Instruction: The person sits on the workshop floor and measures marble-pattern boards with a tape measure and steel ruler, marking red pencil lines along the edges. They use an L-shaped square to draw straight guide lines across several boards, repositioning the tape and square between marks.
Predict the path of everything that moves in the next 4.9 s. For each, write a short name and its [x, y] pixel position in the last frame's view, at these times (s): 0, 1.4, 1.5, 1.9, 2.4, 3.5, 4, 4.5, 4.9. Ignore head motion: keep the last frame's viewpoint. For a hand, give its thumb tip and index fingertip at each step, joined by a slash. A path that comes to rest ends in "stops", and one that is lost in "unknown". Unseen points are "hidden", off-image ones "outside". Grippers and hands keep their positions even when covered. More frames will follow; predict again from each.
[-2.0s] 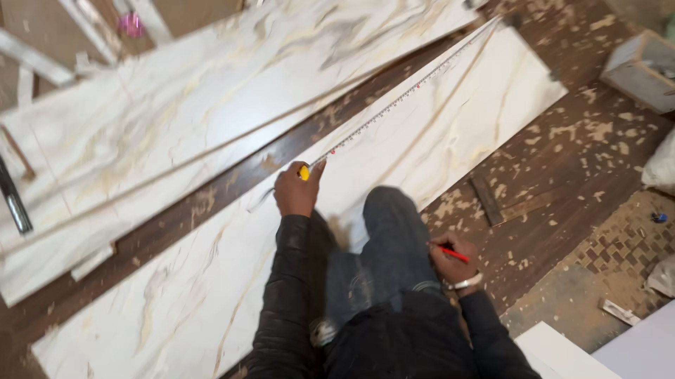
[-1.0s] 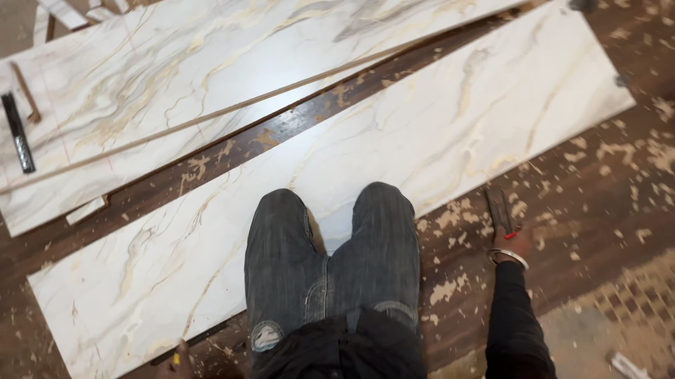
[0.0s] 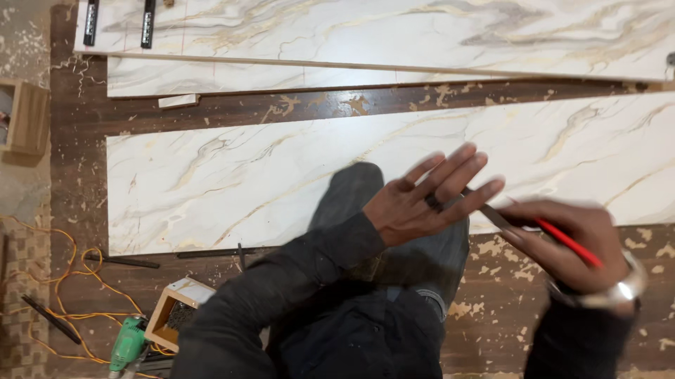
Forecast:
red pencil: [567, 242] [357, 144] [356, 144] [356, 145] [355, 145] [353, 141] [355, 143] [355, 145] [354, 138]
L-shaped metal try square: [487, 211] [331, 165] stops
left hand: [456, 193]/[491, 178] [313, 121]/[305, 118] [313, 122]/[306, 117] [322, 127]/[305, 123] [325, 129]/[317, 116] [324, 133]/[317, 117] [321, 130]/[314, 118] stops
right hand: [516, 231]/[510, 207] [352, 131]/[342, 137] [348, 135]/[341, 139] [342, 139]/[345, 139] [342, 140]/[344, 139] [344, 137]/[343, 137] [346, 139]/[345, 140] [347, 142]/[344, 143] [345, 135]/[345, 137]

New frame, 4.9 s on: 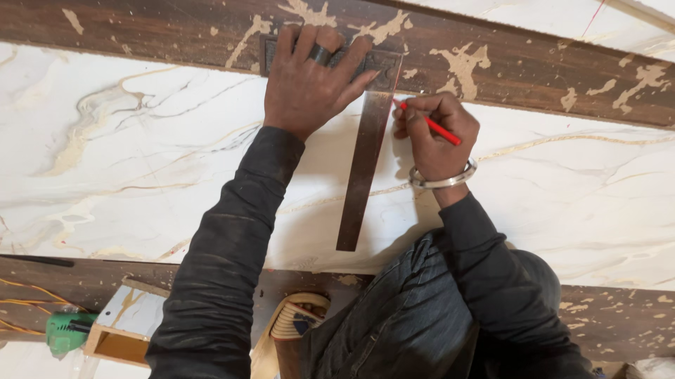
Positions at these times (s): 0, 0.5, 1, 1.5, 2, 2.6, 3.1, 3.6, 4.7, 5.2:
red pencil: [430, 123] [430, 128] [430, 151] [587, 158] [649, 175] [632, 178] [646, 168] [552, 175] [568, 157] [572, 144]
L-shaped metal try square: [371, 134] [373, 133] [372, 134] [368, 135] [434, 146] [449, 147] [511, 150] [520, 157] stops
left hand: [366, 71]/[356, 44] [371, 72]/[360, 42] [376, 71]/[366, 37] [367, 73]/[356, 42] [439, 82]/[428, 63] [456, 87]/[444, 68] [531, 88]/[515, 73] [529, 92]/[526, 74] stops
right hand: [414, 109]/[411, 110] [415, 116]/[413, 117] [409, 135]/[406, 142] [570, 143]/[563, 153] [641, 165]/[627, 170] [635, 163]/[621, 164] [644, 152]/[633, 153] [547, 158]/[540, 158] [552, 142]/[548, 145] [560, 127]/[556, 128]

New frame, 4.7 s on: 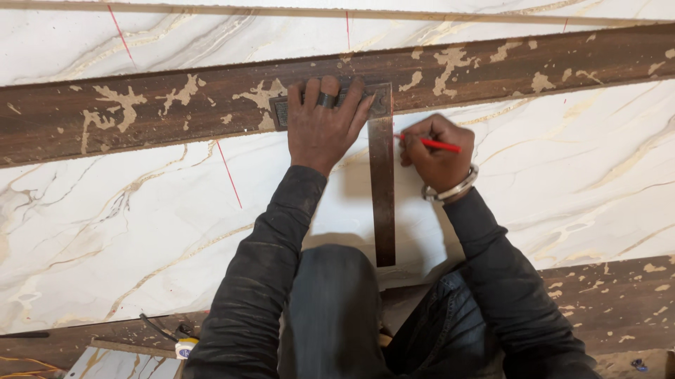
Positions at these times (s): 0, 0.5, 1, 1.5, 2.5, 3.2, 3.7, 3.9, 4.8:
red pencil: [431, 143] [431, 130] [434, 153] [434, 159] [589, 195] [577, 201] [551, 171] [548, 169] [562, 123]
L-shaped metal try square: [382, 156] [382, 155] [382, 155] [381, 155] [476, 143] [513, 137] [518, 139] stops
left hand: [369, 100]/[355, 82] [368, 98]/[354, 82] [369, 97]/[353, 82] [367, 96]/[351, 83] [471, 78]/[458, 66] [509, 74]/[497, 60] [515, 74]/[500, 65] stops
right hand: [412, 133]/[409, 137] [414, 118]/[411, 120] [411, 140]/[412, 147] [409, 145]/[409, 158] [588, 186]/[578, 190] [575, 192]/[568, 195] [537, 160]/[537, 159] [534, 159]/[535, 159] [548, 109]/[547, 112]

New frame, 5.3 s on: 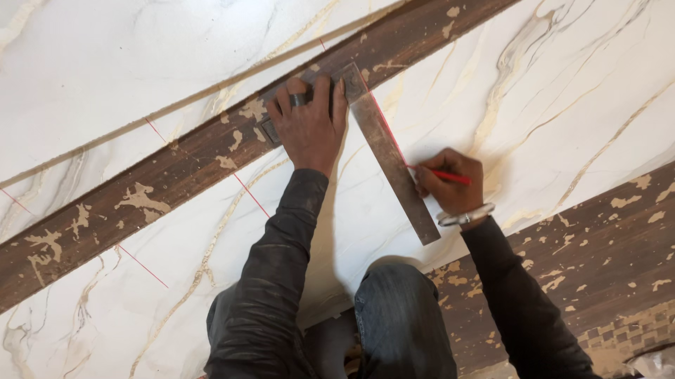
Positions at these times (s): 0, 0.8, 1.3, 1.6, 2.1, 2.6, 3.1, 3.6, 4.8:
red pencil: [442, 175] [576, 135] [667, 60] [662, 66] [661, 72] [659, 75] [639, 72] [577, 73] [564, 32]
L-shaped metal try square: [380, 135] [381, 139] [501, 127] [507, 99] [522, 72] [526, 66] [526, 68] [523, 60] [513, 57]
left hand: [339, 86]/[326, 83] [339, 85]/[328, 75] [476, 53]/[461, 43] [477, 56]/[457, 22] [478, 41]/outside [483, 42]/outside [484, 42]/[467, 3] [490, 45]/[473, 5] [486, 46]/[469, 9]
right hand: [418, 164]/[424, 170] [566, 119]/[564, 130] outside/[649, 57] outside/[651, 57] [674, 45]/[645, 65] [665, 52]/[641, 69] [622, 51]/[612, 55] [553, 60]/[552, 60] [541, 14]/[540, 23]

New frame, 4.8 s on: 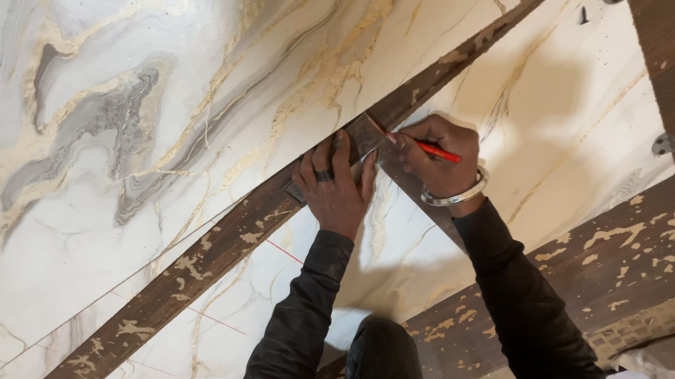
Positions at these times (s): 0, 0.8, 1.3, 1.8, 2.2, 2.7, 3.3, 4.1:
red pencil: [428, 148] [428, 154] [472, 207] [447, 175] [508, 182] [422, 276] [429, 245] [416, 277]
L-shaped metal try square: [394, 166] [392, 165] [407, 176] [400, 171] [408, 176] [405, 182] [196, 355] [247, 341]
left hand: [371, 155]/[341, 135] [370, 156]/[339, 135] [371, 157]/[340, 136] [371, 157]/[342, 135] [371, 153]/[340, 133] [361, 152]/[327, 129] [208, 364]/[190, 356] [270, 374]/[256, 366]
right hand: [403, 136]/[406, 140] [404, 139]/[407, 144] [450, 194]/[451, 196] [421, 163]/[426, 164] [484, 172]/[481, 188] [423, 259]/[419, 251] [421, 228]/[416, 224] [388, 246]/[377, 253]

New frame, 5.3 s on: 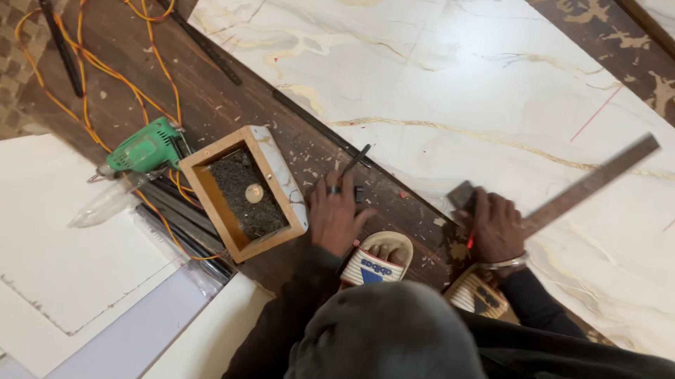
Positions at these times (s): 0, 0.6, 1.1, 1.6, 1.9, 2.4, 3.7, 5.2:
yellow and white tape measure: hidden [458, 217] [408, 168] [390, 176] [434, 190] [482, 217] [468, 175] [454, 202]
red pencil: [471, 234] [487, 231] [449, 183] [447, 199] [482, 211] [504, 242] [499, 194] [596, 134]
L-shaped metal try square: [554, 208] [610, 237] stops
left hand: [372, 211]/[353, 178] [463, 241]/[452, 171] [403, 163]/[399, 155] [382, 152]/[386, 139] [181, 32]/[189, 33] [171, 21]/[174, 26] [417, 182]/[388, 159] [460, 238]/[454, 191]
right hand: [461, 213]/[484, 187] [481, 193]/[477, 177] [423, 160]/[417, 148] [415, 184]/[416, 159] [461, 200]/[457, 181] [481, 216]/[483, 213] [476, 171]/[483, 172] [563, 124]/[553, 108]

